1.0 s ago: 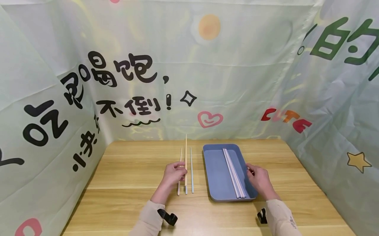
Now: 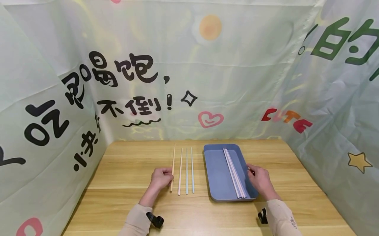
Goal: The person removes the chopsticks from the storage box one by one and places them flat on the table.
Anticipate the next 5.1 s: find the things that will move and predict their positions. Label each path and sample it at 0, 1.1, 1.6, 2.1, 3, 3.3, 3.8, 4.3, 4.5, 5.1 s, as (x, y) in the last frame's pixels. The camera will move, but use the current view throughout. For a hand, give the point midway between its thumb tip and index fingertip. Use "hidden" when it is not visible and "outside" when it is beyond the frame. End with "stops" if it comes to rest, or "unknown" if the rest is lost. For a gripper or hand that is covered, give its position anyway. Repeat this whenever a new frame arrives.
left hand: (175, 175) (176, 178) (177, 174) (197, 163) (224, 166) (229, 171) (235, 177) stops

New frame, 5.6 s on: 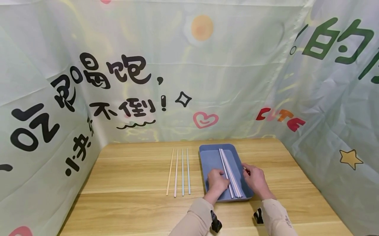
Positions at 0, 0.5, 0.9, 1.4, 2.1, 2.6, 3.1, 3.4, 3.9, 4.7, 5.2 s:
pale pink chopstick: (226, 173) (226, 173) (225, 174) (225, 172) (215, 165) (202, 163) (187, 164) (178, 165) (169, 166) (165, 170) (165, 170)
left hand: (230, 178) (230, 181) (232, 182) (230, 179) (219, 173) (206, 170) (190, 170) (181, 172) (171, 173) (166, 177) (167, 177)

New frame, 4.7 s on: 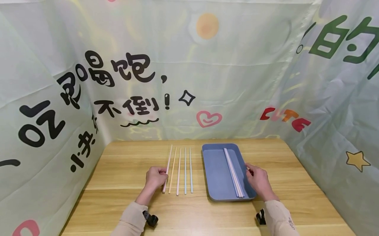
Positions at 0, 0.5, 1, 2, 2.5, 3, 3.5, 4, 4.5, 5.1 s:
left hand: (169, 175) (170, 175) (170, 175) (170, 174) (185, 166) (204, 166) (219, 168) (234, 176) (236, 178) (236, 181)

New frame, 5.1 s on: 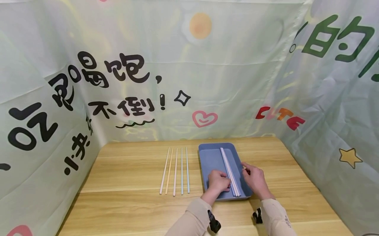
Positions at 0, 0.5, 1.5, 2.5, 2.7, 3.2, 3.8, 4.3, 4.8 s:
lavender blue chopstick: (227, 172) (227, 172) (226, 172) (224, 172) (225, 169) (223, 164) (206, 162) (190, 162) (178, 163)
left hand: (232, 181) (232, 180) (233, 181) (230, 179) (230, 177) (227, 174) (210, 170) (193, 169) (181, 169)

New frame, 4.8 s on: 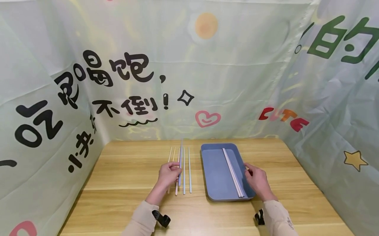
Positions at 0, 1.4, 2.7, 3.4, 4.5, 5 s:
lavender blue chopstick: (181, 163) (162, 169) stops
left hand: (183, 169) (163, 176) (163, 173) (197, 164) (229, 173) (235, 178)

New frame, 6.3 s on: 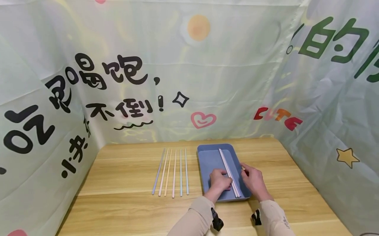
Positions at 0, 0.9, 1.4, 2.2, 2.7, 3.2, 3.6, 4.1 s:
pale pink chopstick: (228, 173) (227, 173) (226, 173) (226, 169) (221, 164) (205, 159) (197, 158) (181, 163)
left hand: (232, 178) (232, 178) (233, 180) (230, 175) (225, 171) (209, 166) (201, 165) (184, 169)

